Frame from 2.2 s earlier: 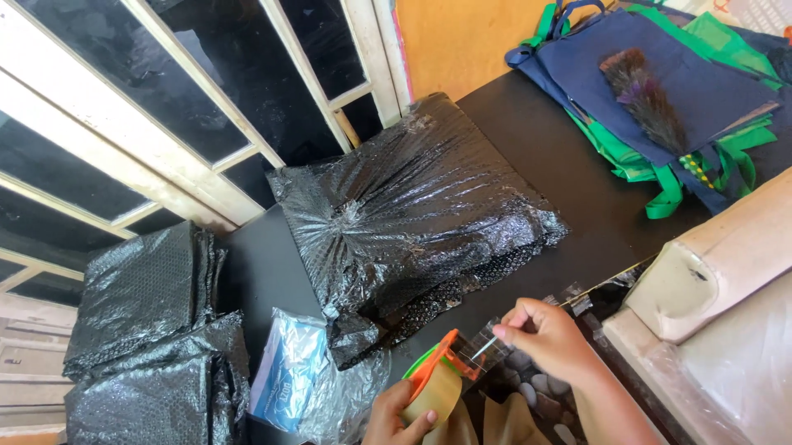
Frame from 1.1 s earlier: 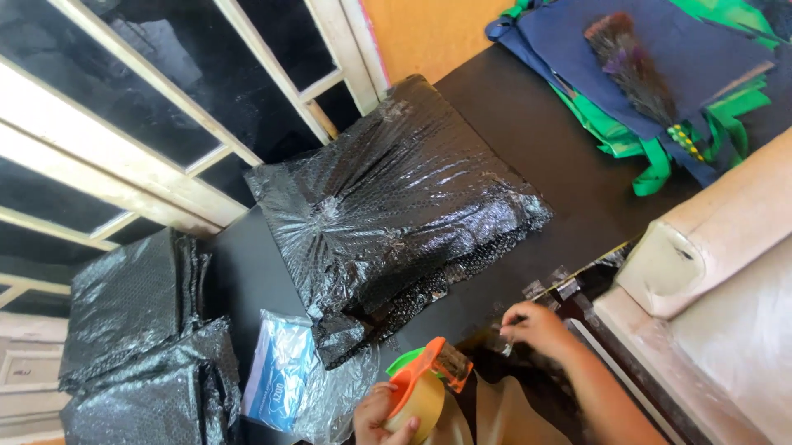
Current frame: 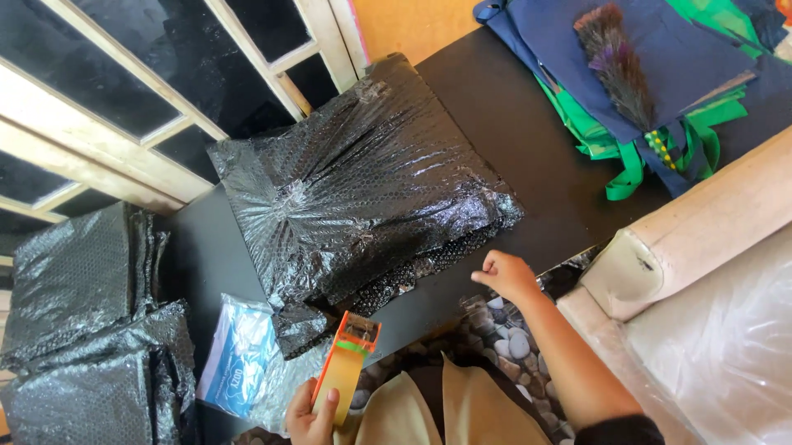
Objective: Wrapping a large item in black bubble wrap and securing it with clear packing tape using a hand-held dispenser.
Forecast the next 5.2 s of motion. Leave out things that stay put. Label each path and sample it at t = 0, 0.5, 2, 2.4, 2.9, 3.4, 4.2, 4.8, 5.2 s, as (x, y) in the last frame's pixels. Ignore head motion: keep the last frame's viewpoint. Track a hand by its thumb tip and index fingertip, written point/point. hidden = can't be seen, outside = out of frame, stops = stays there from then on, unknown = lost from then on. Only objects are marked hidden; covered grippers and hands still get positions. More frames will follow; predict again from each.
orange and green tape dispenser with roll: (344, 368) (386, 350) (333, 413) (329, 416) (341, 408) (346, 411) (343, 406) (342, 405) (352, 398)
clear tape strip: hidden hidden (362, 385) (384, 350) (385, 347) (381, 358) (379, 356) (384, 368) (394, 358)
left hand: (334, 395)/(334, 392) (396, 384)/(380, 370) outside outside/(319, 436) (329, 432)/(325, 433) (333, 436)/(322, 441) (331, 432)/(323, 433) (346, 439)/(337, 412) (352, 429)/(345, 407)
right hand: (479, 280)/(488, 273) (412, 321)/(408, 298) (386, 354)/(397, 356) (408, 327)/(420, 329) (404, 328)/(418, 329) (393, 338)/(408, 337) (392, 340)/(406, 340) (387, 354)/(400, 355) (399, 339)/(410, 341)

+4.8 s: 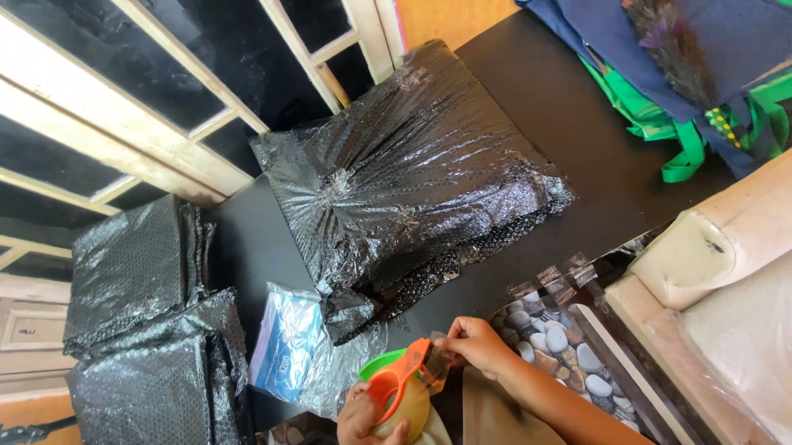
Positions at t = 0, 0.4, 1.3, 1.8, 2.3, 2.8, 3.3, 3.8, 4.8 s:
orange and green tape dispenser with roll: (402, 391) (411, 384) (415, 370) (409, 369) (402, 380) (397, 387) (402, 379) (406, 370) (403, 381)
clear tape strip: (439, 355) (451, 345) (449, 337) (499, 296) (506, 307) (501, 308) (502, 309) (504, 316) (504, 316)
left hand: (409, 424)/(398, 398) (414, 415)/(404, 393) (424, 406)/(411, 387) (414, 403)/(398, 397) (402, 412)/(390, 410) (399, 415)/(389, 404) (403, 407)/(392, 401) (408, 403)/(397, 397) (406, 423)/(393, 399)
right hand: (439, 342)/(452, 343) (451, 327)/(463, 329) (445, 325)/(458, 327) (502, 302)/(500, 298) (512, 310)/(511, 300) (507, 305)/(505, 297) (499, 306)/(505, 292) (441, 346)/(439, 332) (450, 332)/(462, 331)

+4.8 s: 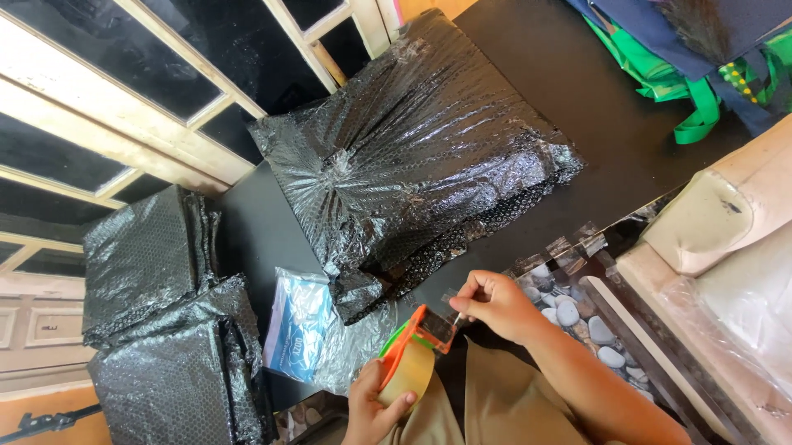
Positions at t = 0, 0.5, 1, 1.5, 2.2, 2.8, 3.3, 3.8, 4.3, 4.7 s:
orange and green tape dispenser with roll: (410, 356) (410, 358) (419, 358) (418, 365) (400, 371) (410, 368) (414, 351) (403, 354) (397, 360) (404, 365)
clear tape strip: (448, 320) (448, 313) (460, 311) (450, 334) (484, 305) (488, 298) (485, 302) (480, 308) stops
left hand: (414, 396)/(400, 374) (415, 385)/(398, 381) (416, 378)/(406, 373) (418, 392)/(410, 377) (401, 401)/(389, 394) (409, 400)/(400, 388) (416, 382)/(403, 377) (419, 382)/(399, 382) (403, 390)/(385, 378) (404, 400)/(397, 381)
right hand: (455, 306)/(466, 305) (462, 299)/(471, 300) (475, 295)/(484, 298) (450, 316)/(457, 317) (485, 301)/(483, 296) (491, 297)/(493, 268) (441, 321)/(435, 301) (434, 322)/(438, 318) (431, 341)/(442, 335) (465, 323)/(474, 324)

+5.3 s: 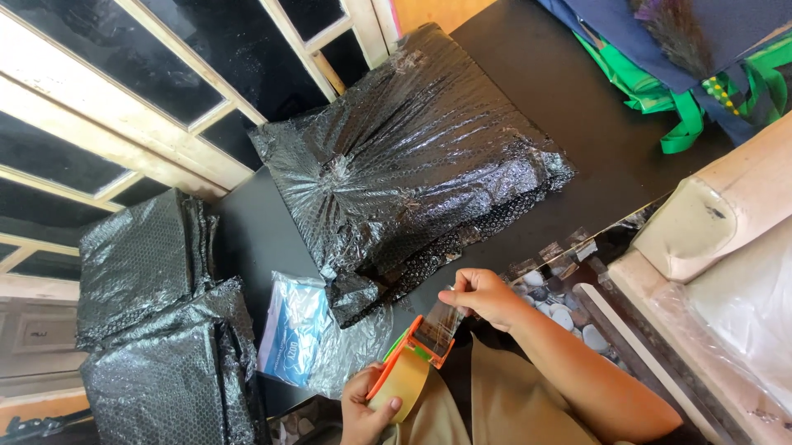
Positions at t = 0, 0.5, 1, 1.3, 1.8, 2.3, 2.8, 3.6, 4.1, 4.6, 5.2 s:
orange and green tape dispenser with roll: (406, 368) (409, 373) (409, 385) (398, 379) (285, 360) (295, 345) (285, 354) stops
large black bubble-wrapped package: (403, 173) (403, 173) (403, 173) (403, 173) (403, 173) (403, 173) (405, 174) (408, 157) (407, 149) stops
clear tape strip: (444, 315) (449, 319) (440, 345) (447, 353) (459, 326) (465, 325) (455, 331) stops
left hand: (399, 399)/(388, 399) (401, 405)/(392, 407) (405, 415)/(397, 409) (398, 413)/(386, 409) (288, 371)/(284, 387) (320, 348)/(308, 356) (349, 328)/(340, 313) (443, 273)/(412, 242) (416, 271)/(405, 246) (418, 239)/(411, 230) (424, 214)/(425, 209)
right hand: (444, 297)/(466, 297) (451, 297)/(467, 296) (432, 329)/(444, 328) (449, 339)/(453, 333) (456, 323)/(453, 314) (467, 320)/(463, 286) (450, 281)/(442, 271) (469, 259)/(460, 243) (450, 202)/(446, 201) (443, 197)/(449, 203) (456, 191)/(457, 183)

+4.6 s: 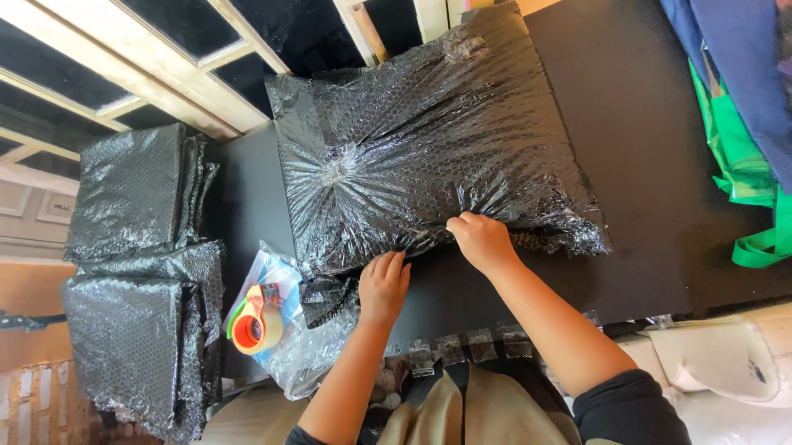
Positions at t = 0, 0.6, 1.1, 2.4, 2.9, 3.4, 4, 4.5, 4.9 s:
large black bubble-wrapped package: (427, 156) (428, 156) (432, 161) (430, 153) (430, 150) (435, 157) (424, 154) (415, 150) (407, 151)
clear tape strip: (590, 326) (590, 326) (596, 325) (433, 229) (430, 227) (438, 224) (431, 227) stops
left hand: (409, 263)/(403, 251) (425, 234)/(427, 229) (432, 236)/(436, 230) (424, 234)/(427, 227) (434, 226)/(415, 228) (442, 242)/(436, 219) (316, 295)/(298, 282) (325, 283)/(316, 281) (331, 302)/(328, 274)
right hand: (452, 223)/(456, 230) (465, 225)/(471, 213) (608, 326)/(616, 324) (440, 232)/(447, 228) (439, 235)/(446, 234) (447, 229)/(448, 215) (369, 287)/(358, 281) (358, 300)/(355, 287) (327, 292)/(338, 303)

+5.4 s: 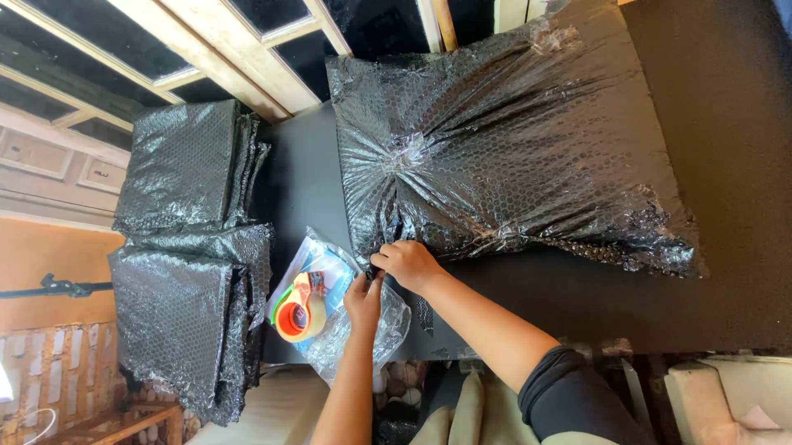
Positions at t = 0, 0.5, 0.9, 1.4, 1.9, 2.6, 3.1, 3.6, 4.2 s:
large black bubble-wrapped package: (499, 146) (501, 144) (501, 141) (496, 145) (498, 146) (490, 145) (485, 146) (481, 152) (494, 148)
clear tape strip: (619, 348) (619, 348) (619, 348) (619, 348) (625, 342) (378, 248) stops
left hand: (381, 276)/(378, 277) (372, 264)/(367, 265) (371, 252)/(371, 248) (373, 252)/(373, 248) (377, 244)/(375, 239) (372, 245)/(372, 243) (364, 247)/(371, 242) (373, 252)/(366, 249) (378, 259)/(373, 238)
right hand: (383, 250)/(381, 263) (380, 252)/(385, 253) (381, 251)/(386, 250) (685, 343)/(688, 343) (637, 354)/(644, 351) (378, 259)/(382, 250) (380, 250)/(385, 245) (372, 255)/(366, 246) (430, 264)/(428, 249)

